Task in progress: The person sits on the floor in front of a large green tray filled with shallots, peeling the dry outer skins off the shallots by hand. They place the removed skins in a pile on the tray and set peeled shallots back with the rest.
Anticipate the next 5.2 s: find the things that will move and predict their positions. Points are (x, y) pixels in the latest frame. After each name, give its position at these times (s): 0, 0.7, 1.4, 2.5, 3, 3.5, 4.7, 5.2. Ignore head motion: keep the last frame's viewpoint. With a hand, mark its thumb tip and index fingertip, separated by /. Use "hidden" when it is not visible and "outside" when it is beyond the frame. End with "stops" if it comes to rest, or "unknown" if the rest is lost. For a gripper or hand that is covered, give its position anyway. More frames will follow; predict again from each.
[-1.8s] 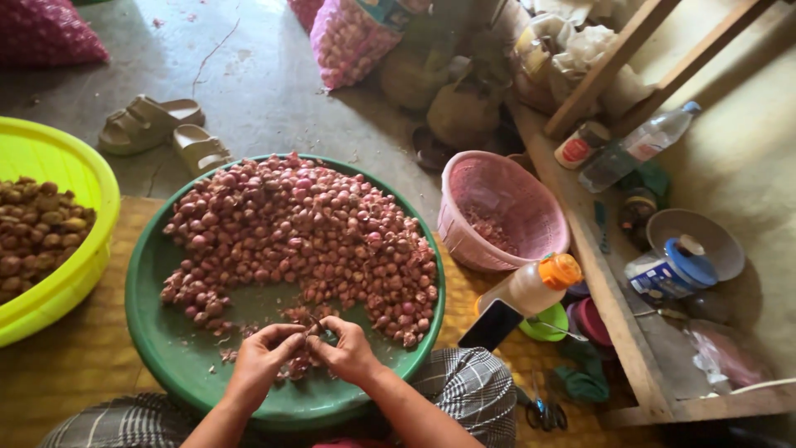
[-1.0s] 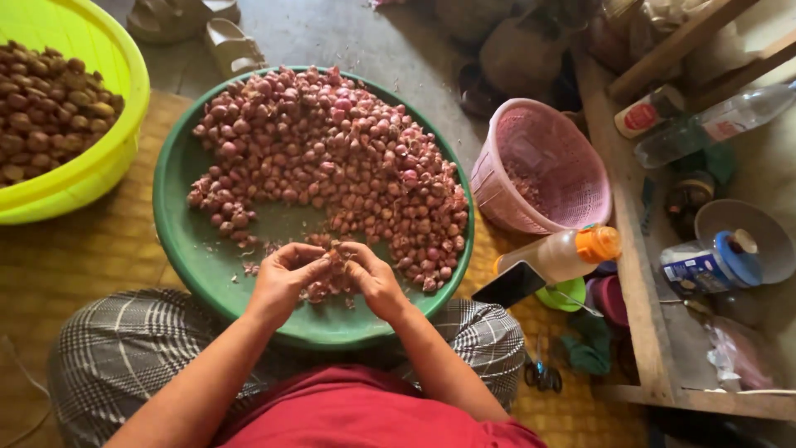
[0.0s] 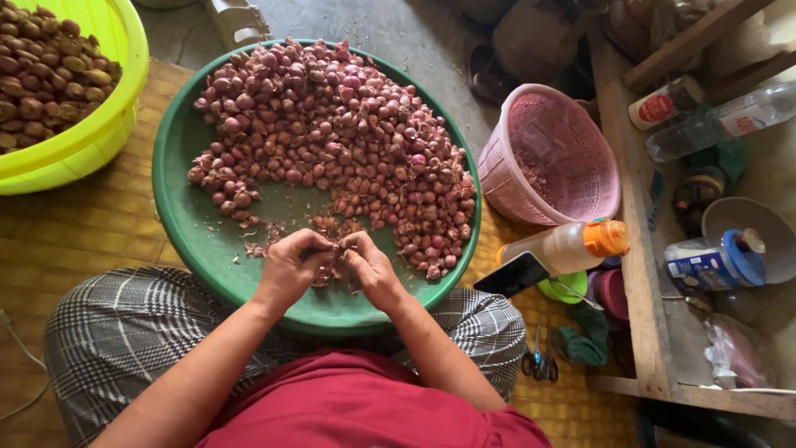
small knife with teal handle: hidden (355, 270) hidden (342, 252) (357, 242) (365, 238) hidden hidden
left hand: (329, 255)/(328, 248) (331, 249)/(329, 239) (321, 246)/(331, 248) (273, 222)/(271, 220) (328, 254)/(331, 243) (329, 252)/(330, 243) (316, 248)/(317, 239) (315, 246)/(318, 240)
right hand: (349, 254)/(343, 250) (356, 246)/(345, 246) (342, 256)/(333, 246) (325, 260)/(328, 239) (340, 245)/(338, 249) (350, 237)/(345, 239) (337, 258)/(329, 243) (337, 256)/(327, 244)

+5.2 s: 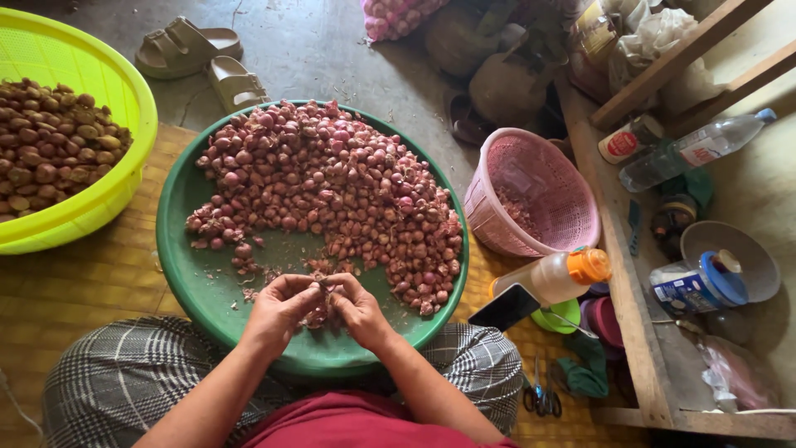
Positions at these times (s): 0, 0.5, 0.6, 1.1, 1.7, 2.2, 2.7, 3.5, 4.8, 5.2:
small knife with teal handle: hidden hidden (342, 291) (341, 292) (341, 293) (349, 295) (348, 290) (357, 290) (322, 280) (366, 273)
small red shallot: hidden hidden hidden hidden hidden hidden (320, 293) (332, 301) (306, 280) hidden
left hand: (310, 287)/(313, 281) (315, 287)/(321, 279) (319, 286)/(321, 278) (315, 283)/(319, 275) (315, 290)/(318, 281) (258, 268)/(262, 263) (317, 296)/(313, 298) (330, 312)/(322, 300) (307, 276)/(308, 285) (310, 249)/(304, 253)
right hand: (332, 295)/(322, 284) (338, 295)/(331, 284) (334, 297)/(328, 286) (336, 295)/(326, 281) (342, 293)/(333, 281) (348, 288)/(338, 281) (325, 297)/(334, 258) (339, 293)/(340, 273) (300, 292)/(303, 270) (348, 276)/(347, 272)

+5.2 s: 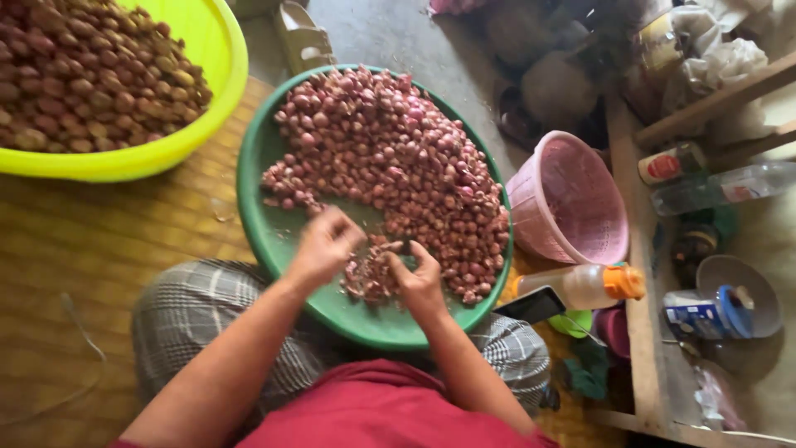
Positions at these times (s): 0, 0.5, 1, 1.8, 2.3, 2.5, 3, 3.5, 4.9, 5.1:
small knife with teal handle: (407, 255) (396, 270) (391, 255) (399, 268) hidden hidden hidden (420, 273) (398, 276) (414, 275)
small red shallot: hidden hidden (370, 250) (384, 255) (384, 269) (384, 271) (391, 275) (374, 273) (363, 286) hidden
left hand: (360, 223)/(353, 226) (321, 211)/(321, 210) (362, 254)/(364, 244) (381, 258)/(378, 252) (383, 275)/(379, 264) (381, 280)/(377, 268) (389, 292)/(389, 279) (376, 286)/(379, 275) (367, 262)/(371, 273) (322, 222)/(323, 223)
right hand: (388, 255)/(387, 251) (376, 270)/(375, 263) (371, 257)/(370, 251) (394, 271)/(389, 252) (391, 280)/(385, 270) (391, 281)/(384, 274) (396, 280)/(390, 268) (404, 268)/(400, 269) (381, 279)/(381, 273) (394, 272)/(396, 272)

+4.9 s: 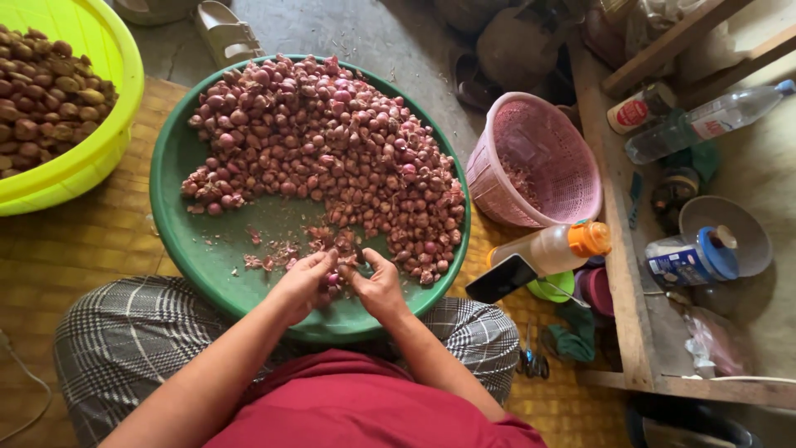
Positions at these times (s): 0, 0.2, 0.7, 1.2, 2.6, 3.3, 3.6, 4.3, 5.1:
small knife with teal handle: (362, 264) (380, 260) (367, 270) (347, 263) (347, 262) (348, 259) (346, 263) (352, 262) (354, 264)
small red shallot: hidden hidden hidden (317, 257) (341, 261) stops
left hand: (333, 253)/(339, 264) (274, 221)/(276, 221) (217, 188)/(222, 186) (313, 258)/(298, 244) (337, 267)/(335, 261) (336, 266)/(329, 249) (335, 263)/(330, 256) stops
right hand: (344, 269)/(344, 263) (359, 261)/(362, 260) (352, 275)/(352, 268) (324, 276)/(328, 243) (351, 265)/(349, 264) (360, 263)/(348, 255) (355, 271)/(347, 255) (360, 259)/(349, 251) (361, 261)/(348, 260)

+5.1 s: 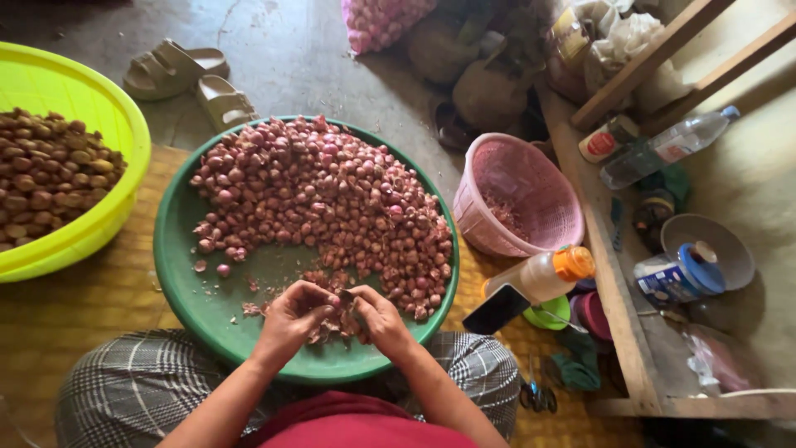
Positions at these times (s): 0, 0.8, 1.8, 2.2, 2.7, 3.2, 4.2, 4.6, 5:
small knife with teal handle: (351, 302) (351, 299) (347, 301) (367, 300) (369, 308) (363, 313) (343, 301) (360, 289) (339, 301)
small red shallot: (336, 299) (331, 293) (332, 298) (274, 282) hidden hidden hidden hidden hidden
left hand: (330, 307)/(328, 299) (325, 299)/(321, 291) (327, 302)/(334, 294) (272, 272)/(269, 279) (241, 248)/(235, 241) (196, 235)/(190, 232) (318, 307)/(319, 300) (320, 297)/(320, 289) (323, 300)/(323, 292)
right hand: (357, 299)/(344, 299) (358, 296)/(347, 293) (355, 300)/(343, 296) (368, 292)/(358, 290) (370, 294)/(359, 294) (363, 299)/(354, 302) (322, 309)/(323, 302) (353, 295)/(349, 282) (344, 308)/(337, 291)

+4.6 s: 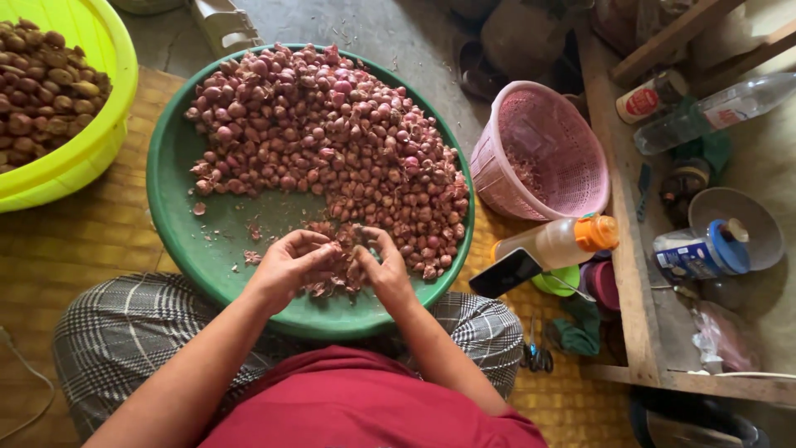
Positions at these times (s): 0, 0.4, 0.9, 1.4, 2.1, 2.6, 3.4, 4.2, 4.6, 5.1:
small knife with teal handle: (367, 245) (345, 256) (348, 262) (346, 259) (355, 255) (355, 259) (372, 255) (350, 242) (347, 248) (342, 257)
small red shallot: (335, 249) (333, 251) (341, 265) (333, 255) (335, 254) (335, 256) hidden hidden hidden hidden
left hand: (325, 250)/(325, 242) (328, 254)/(328, 246) (340, 270)/(336, 261) (334, 264)/(329, 252) (332, 264)/(327, 244) (321, 252)/(328, 247) (180, 141)/(167, 126) (319, 253)/(322, 244) (319, 250)/(322, 241) (329, 259)/(328, 253)
right hand: (359, 251)/(355, 237) (349, 264)/(343, 246) (347, 263)/(345, 261) (349, 266)/(341, 251) (358, 254)/(350, 237) (363, 258)/(349, 244) (357, 262)/(359, 251) (332, 248)/(331, 242) (343, 258)/(337, 237) (340, 262)/(337, 251)

